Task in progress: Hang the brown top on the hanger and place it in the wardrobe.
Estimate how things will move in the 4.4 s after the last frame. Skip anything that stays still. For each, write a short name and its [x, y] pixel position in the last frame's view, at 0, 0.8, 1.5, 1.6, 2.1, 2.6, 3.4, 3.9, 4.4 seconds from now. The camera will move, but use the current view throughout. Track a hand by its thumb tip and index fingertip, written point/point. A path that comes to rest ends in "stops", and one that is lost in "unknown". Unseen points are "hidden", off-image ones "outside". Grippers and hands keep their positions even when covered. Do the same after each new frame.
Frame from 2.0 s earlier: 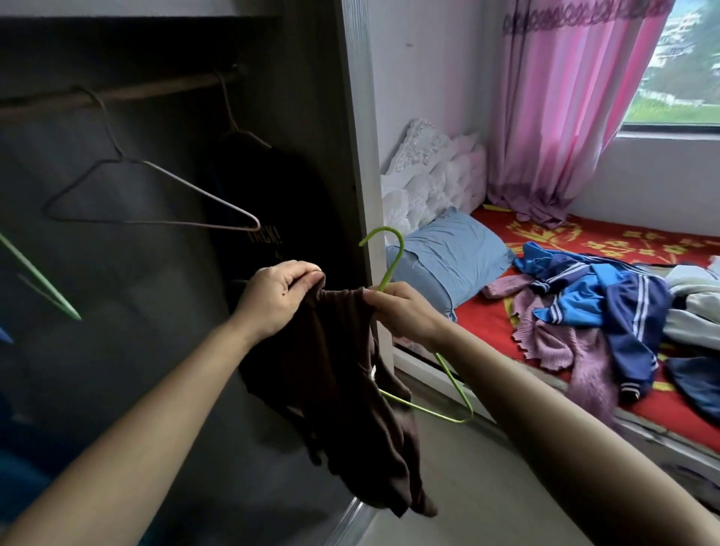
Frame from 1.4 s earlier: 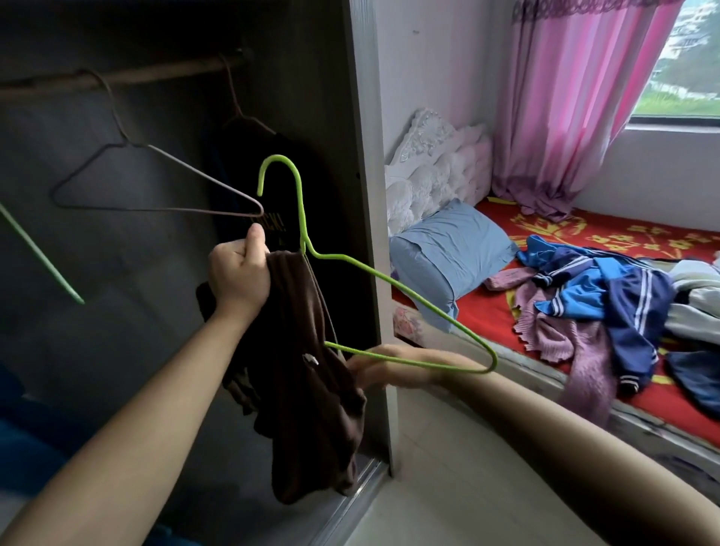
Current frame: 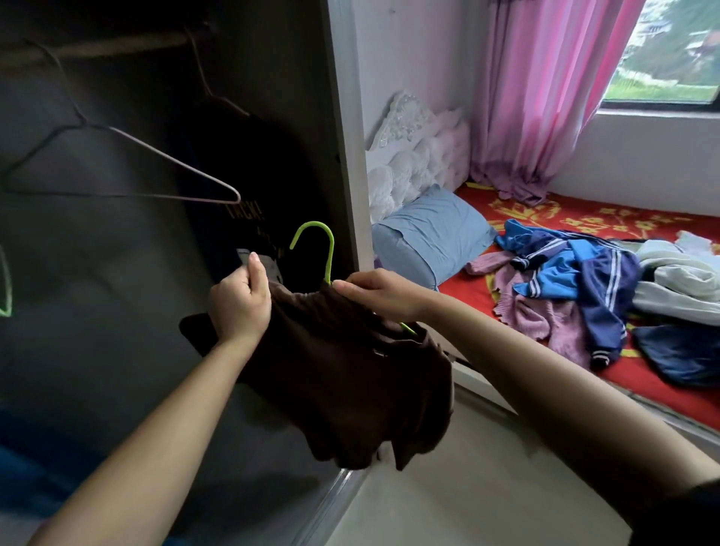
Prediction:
brown long-sleeved top: [349, 371] [354, 358] [345, 359] [339, 358] [260, 364] [286, 323] [197, 193] [206, 214] [202, 211]
lime green hanger: [327, 284] [314, 251] [315, 258] [298, 258] [222, 228] [232, 221] [150, 91] [158, 102] [158, 102]
pale pink hanger: [84, 124] [84, 124] [84, 124] [84, 124] [84, 124] [84, 124] [21, 128] [16, 127] [146, 182]
left hand: [254, 257]/[255, 298] [295, 276]/[300, 279] [283, 287]/[288, 293] [267, 286]/[274, 294] [195, 256]/[197, 236] [192, 205]/[195, 163] [137, 226]/[132, 220] [156, 221]/[165, 208] [315, 292]/[312, 287]
right hand: [334, 283]/[356, 306] [323, 247]/[331, 263] [333, 255]/[334, 262] [338, 249]/[337, 243] [309, 244]/[328, 268] [311, 235]/[319, 256] [191, 123]/[205, 143] [233, 167]/[249, 170] [386, 291]/[400, 273]

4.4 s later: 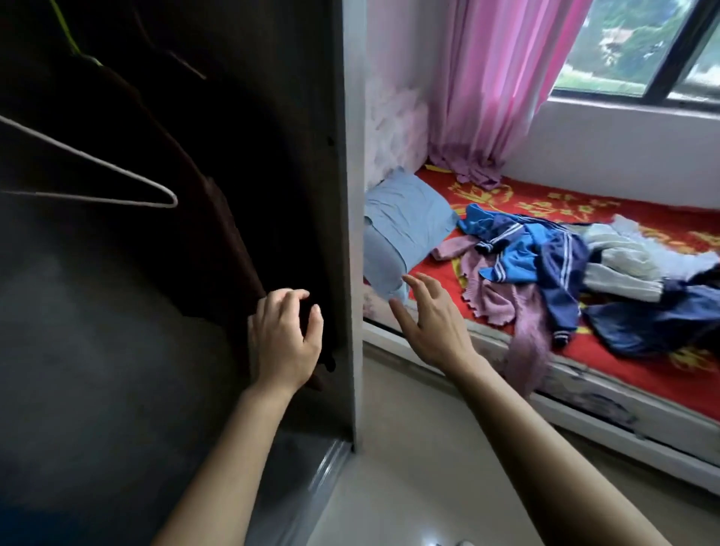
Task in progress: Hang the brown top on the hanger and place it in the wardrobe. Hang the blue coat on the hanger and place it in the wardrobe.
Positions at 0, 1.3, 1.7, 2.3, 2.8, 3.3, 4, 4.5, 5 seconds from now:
blue jacket with striped navy sleeves: [529, 253] [529, 253] [529, 253] [530, 255] [513, 274] [513, 286] [524, 267] [549, 267] [579, 205]
left hand: [314, 307]/[306, 298] [526, 262]/[515, 251] [519, 269]/[510, 257] [525, 282]/[520, 286] [495, 280]/[492, 282] [506, 284]/[500, 286] [532, 270]/[541, 268] [573, 185]/[563, 187] [587, 117]/[569, 131]
right hand: [394, 300]/[405, 277] [583, 289]/[597, 276] [546, 298]/[558, 289] [551, 289]/[563, 292] [543, 297]/[540, 293] [544, 297]/[546, 292] [567, 305]/[560, 300] [640, 238]/[633, 242] [671, 126]/[673, 109]

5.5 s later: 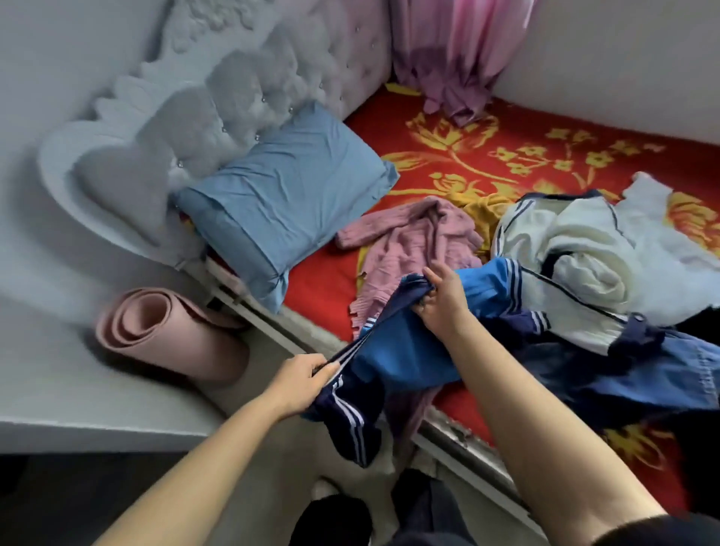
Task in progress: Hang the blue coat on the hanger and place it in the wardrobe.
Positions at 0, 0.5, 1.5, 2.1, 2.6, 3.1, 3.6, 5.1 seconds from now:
blue jacket with striped navy sleeves: [405, 343] [350, 473] outside outside outside hidden outside outside
left hand: [335, 363]/[316, 383] [198, 457]/[191, 429] outside unknown
right hand: [429, 271]/[421, 276] [326, 412]/[328, 411] outside outside outside unknown

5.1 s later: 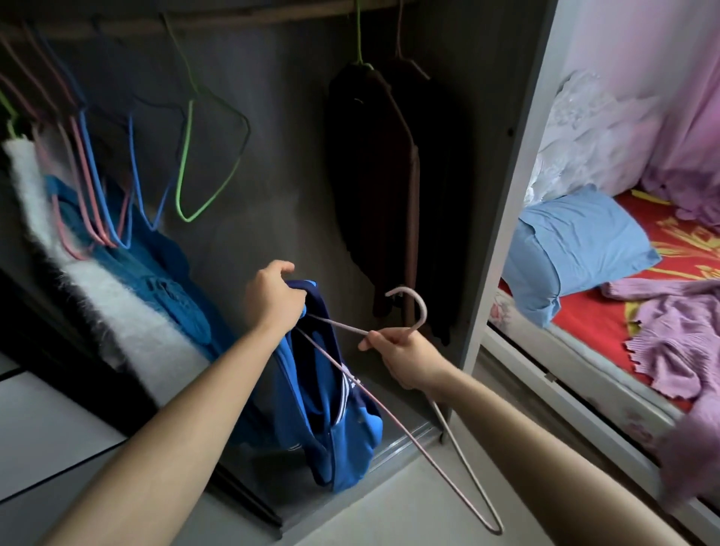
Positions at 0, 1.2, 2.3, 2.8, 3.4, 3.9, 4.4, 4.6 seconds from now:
pale pink hanger: [405, 335] [444, 267] [421, 192] [359, 198] [377, 254] [399, 238] [402, 189] [400, 189]
blue jacket with striped navy sleeves: [321, 394] [360, 354] [335, 330] [340, 353] [376, 376] [400, 351] [405, 336] [403, 343]
left hand: [291, 290]/[294, 267] [384, 244]/[328, 260] [349, 181]/[306, 213] [299, 202]/[262, 237] [327, 263]/[272, 279] [356, 269]/[317, 299] [351, 221]/[322, 254] [343, 211]/[314, 244]
right hand: [374, 332]/[365, 351] [409, 257]/[416, 268] [394, 351]/[404, 346] [438, 364]/[438, 371] [500, 270]/[496, 281] [467, 228]/[469, 243] [462, 221]/[470, 193] [477, 211]/[486, 191]

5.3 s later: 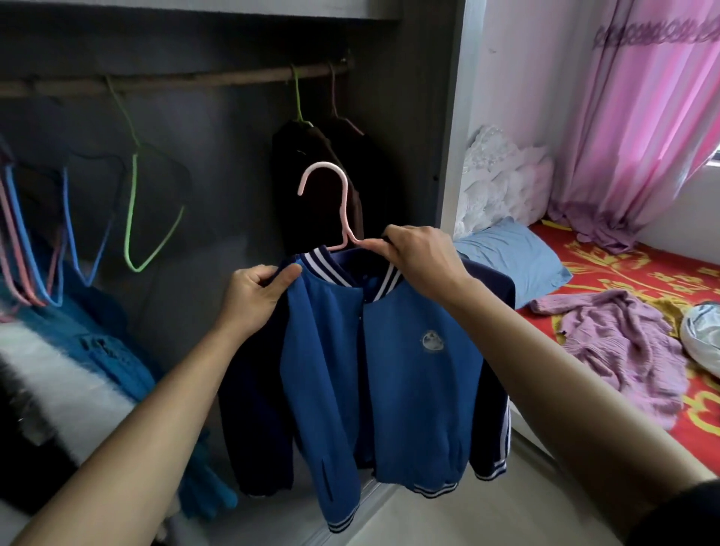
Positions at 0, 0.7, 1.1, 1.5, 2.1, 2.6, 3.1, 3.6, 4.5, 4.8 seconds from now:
pale pink hanger: [345, 236] [383, 213] [351, 234] [323, 251] [292, 206] [254, 177] [281, 133] [274, 102] [270, 129] [270, 129]
blue jacket with striped navy sleeves: [366, 377] [379, 371] [359, 381] [331, 377] [282, 380] [283, 366] [313, 286] [312, 225] [294, 234] [294, 234]
left hand: [297, 263]/[292, 288] [287, 259]/[281, 246] [262, 226]/[264, 227] [234, 207]/[233, 198] [252, 191]/[224, 240] [230, 180]/[210, 221] [248, 160]/[250, 157] [242, 119]/[246, 124] [286, 266]/[279, 255] [377, 331]/[371, 306]
right hand: [363, 241]/[400, 251] [400, 221]/[430, 236] [370, 243]/[398, 259] [344, 256]/[378, 269] [324, 221]/[356, 246] [319, 195]/[355, 223] [314, 140]/[333, 162] [304, 117]/[304, 125] [357, 271]/[384, 247] [439, 359]/[474, 335]

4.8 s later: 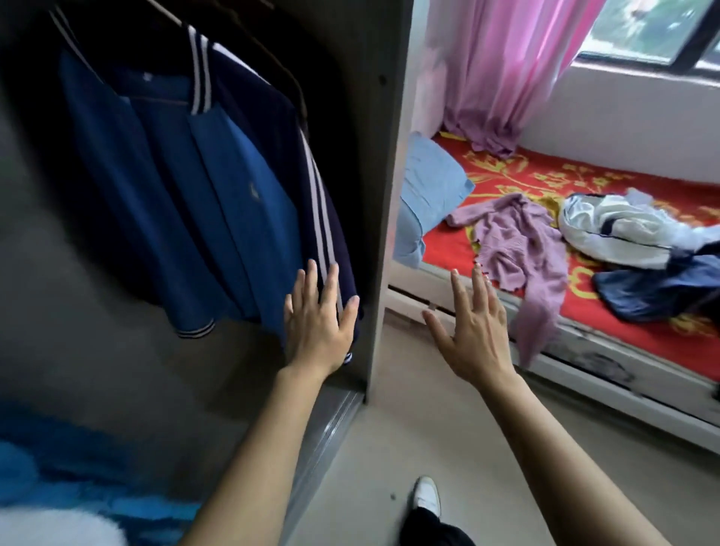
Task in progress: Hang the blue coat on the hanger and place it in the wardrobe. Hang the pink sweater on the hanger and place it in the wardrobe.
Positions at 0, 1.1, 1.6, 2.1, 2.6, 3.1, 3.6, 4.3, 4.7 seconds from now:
pink knit sweater: [520, 248] [520, 248] [520, 248] [520, 248] [514, 243] [507, 243] [508, 240] [572, 171] [598, 163]
left hand: [354, 297]/[334, 265] [530, 212]/[515, 194] [525, 211]/[515, 198] [527, 231]/[520, 220] [501, 249]/[504, 249] [530, 225]/[505, 216] [518, 246]/[506, 238] [566, 104]/[572, 108] [588, 95]/[593, 96]
right hand: [429, 311]/[456, 274] [582, 238]/[603, 217] [590, 236]/[609, 228] [568, 239]/[570, 238] [542, 235]/[553, 237] [518, 268]/[515, 262] [540, 262]/[550, 261] [623, 129]/[617, 139] [627, 123]/[633, 123]

